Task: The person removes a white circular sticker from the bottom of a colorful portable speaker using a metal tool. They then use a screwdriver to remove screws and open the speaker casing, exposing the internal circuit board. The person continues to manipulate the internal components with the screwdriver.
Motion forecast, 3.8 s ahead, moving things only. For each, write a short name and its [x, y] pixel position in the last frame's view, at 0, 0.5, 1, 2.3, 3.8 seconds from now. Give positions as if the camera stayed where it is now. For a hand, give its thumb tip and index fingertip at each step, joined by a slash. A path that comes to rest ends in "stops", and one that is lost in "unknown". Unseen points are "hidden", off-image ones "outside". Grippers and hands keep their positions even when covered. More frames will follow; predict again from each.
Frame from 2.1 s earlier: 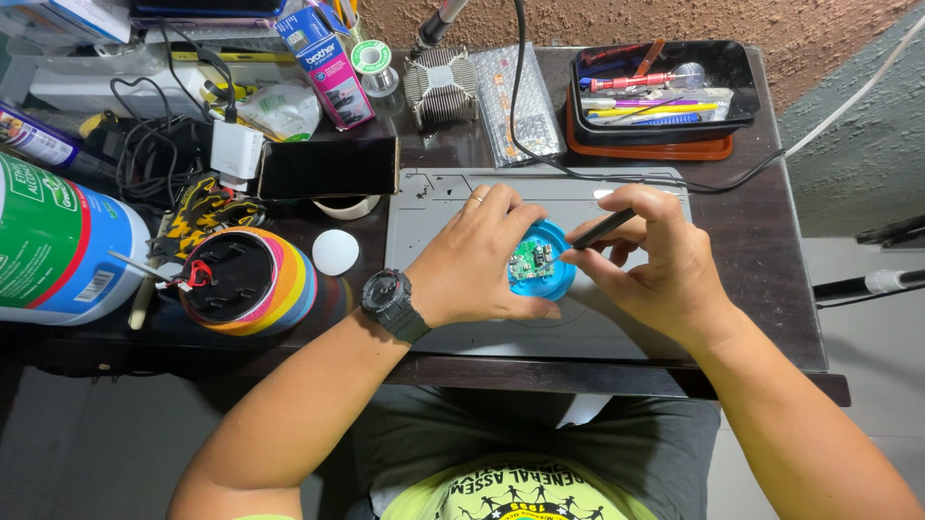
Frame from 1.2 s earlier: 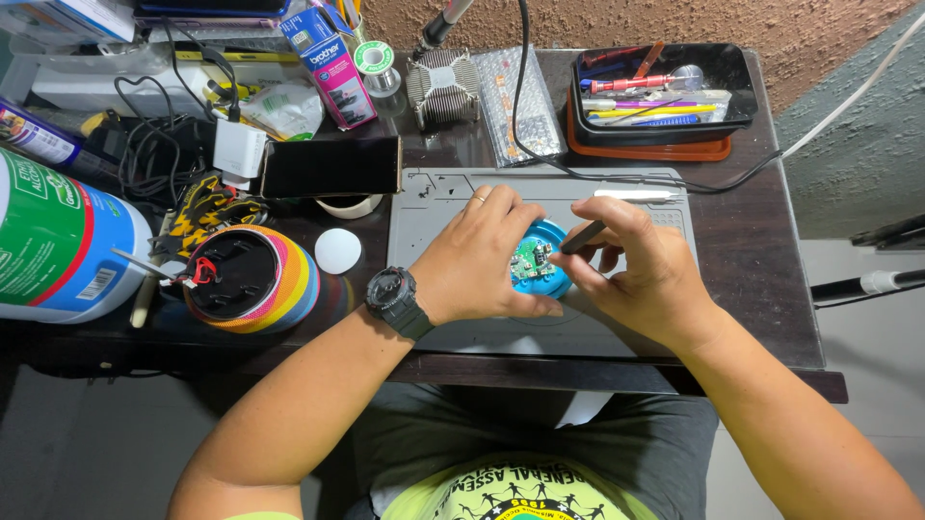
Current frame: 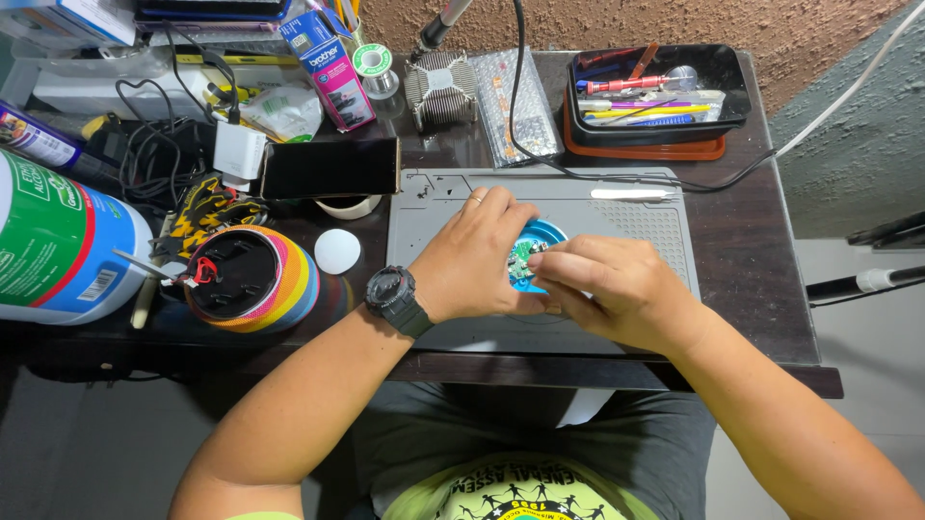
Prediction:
small green circuit board: [525, 260] [528, 261] [528, 262] [545, 262] [528, 268]
left hand: [554, 311]/[533, 222] [554, 310]/[535, 221] [551, 312]/[535, 221] [554, 309]/[542, 235] [517, 265]/[514, 262]
right hand: [541, 276]/[529, 260] [557, 255]/[563, 207] [552, 253]/[555, 206] [563, 230]/[555, 216] [539, 256]/[528, 232]

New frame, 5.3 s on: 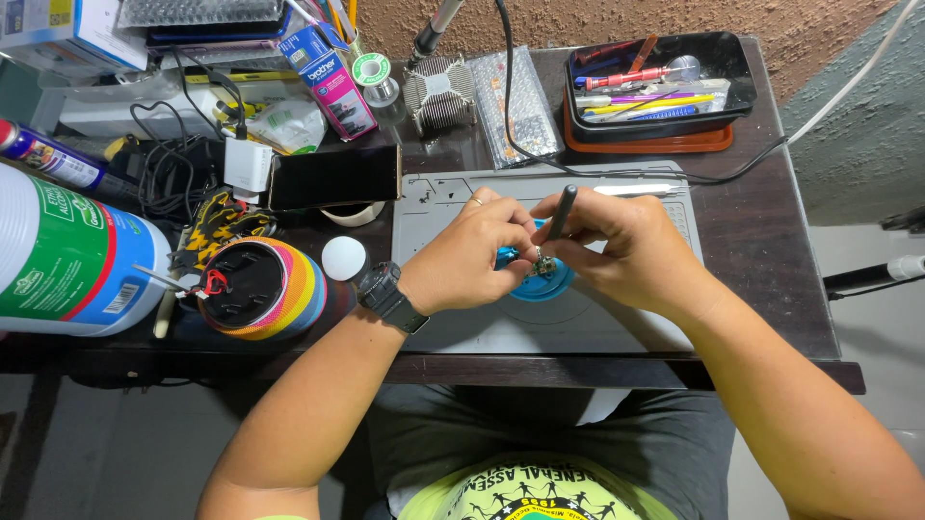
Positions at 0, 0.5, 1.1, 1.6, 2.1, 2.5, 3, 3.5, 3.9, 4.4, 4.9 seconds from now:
blue round speaker cap: [535, 266] [535, 266] [535, 266] [535, 266] [535, 266] [528, 271] [527, 260] [525, 216] [526, 212] [528, 217] [527, 221]
small green circuit board: [539, 264] [539, 264] [539, 264] [539, 264] [539, 264] [526, 269] [524, 257] [520, 213] [522, 211] [525, 217] [524, 220]
black precision screwdriver: [559, 217] [583, 197] [591, 198] [575, 208] [599, 196] [610, 212] [608, 215] hidden hidden hidden hidden
left hand: [526, 267]/[523, 268] [538, 264]/[531, 258] [431, 186]/[427, 192] [403, 194]/[420, 203] [477, 197]/[486, 189] [523, 334]/[527, 228] [522, 309]/[531, 216] [534, 263]/[509, 169] [532, 255]/[507, 168] [537, 264]/[514, 169] [531, 268]/[520, 172]
right hand: [547, 243]/[531, 213] [556, 232]/[553, 194] [569, 219]/[571, 192] [563, 226]/[558, 200] [635, 223]/[606, 188] [650, 230]/[631, 214] [631, 200]/[616, 194] [557, 247]/[541, 201] [555, 232]/[541, 197] [567, 216]/[549, 200] [564, 226]/[552, 190]

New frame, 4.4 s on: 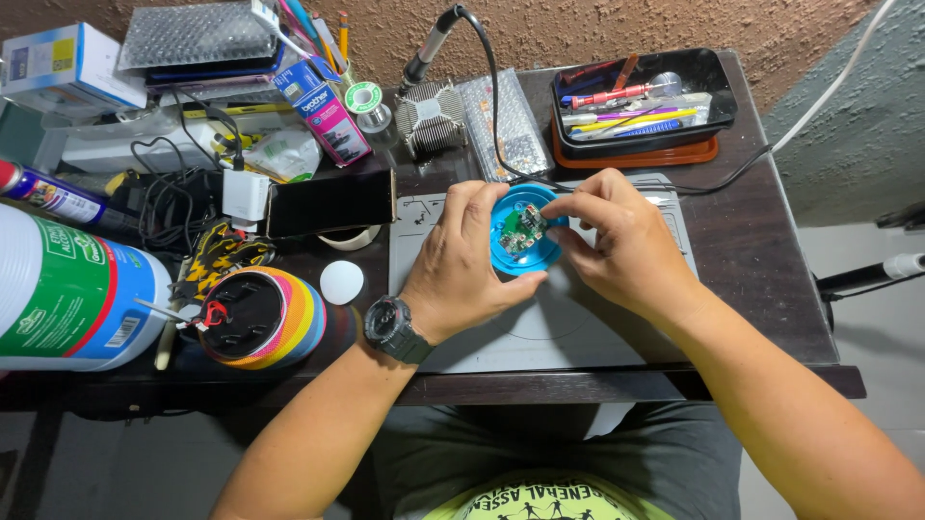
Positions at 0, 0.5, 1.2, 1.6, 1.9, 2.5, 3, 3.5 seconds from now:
blue round speaker cap: [525, 228] [523, 232] [531, 248] [532, 247] [533, 250] [528, 251] [509, 236] [490, 228]
small green circuit board: [522, 228] [520, 231] [524, 246] [525, 246] [526, 247] [534, 245] [571, 209] [573, 214]
left hand: [535, 274]/[508, 183] [529, 278]/[514, 185] [523, 288]/[532, 194] [526, 290]/[535, 195] [528, 292]/[537, 197] [526, 292]/[532, 196] [513, 281]/[502, 181] [499, 266]/[480, 195]
right hand: [562, 226]/[544, 211] [560, 235]/[546, 202] [553, 257]/[528, 219] [552, 258]/[529, 219] [549, 258]/[533, 223] [558, 255]/[537, 221] [589, 231]/[580, 189] [582, 238]/[585, 203]

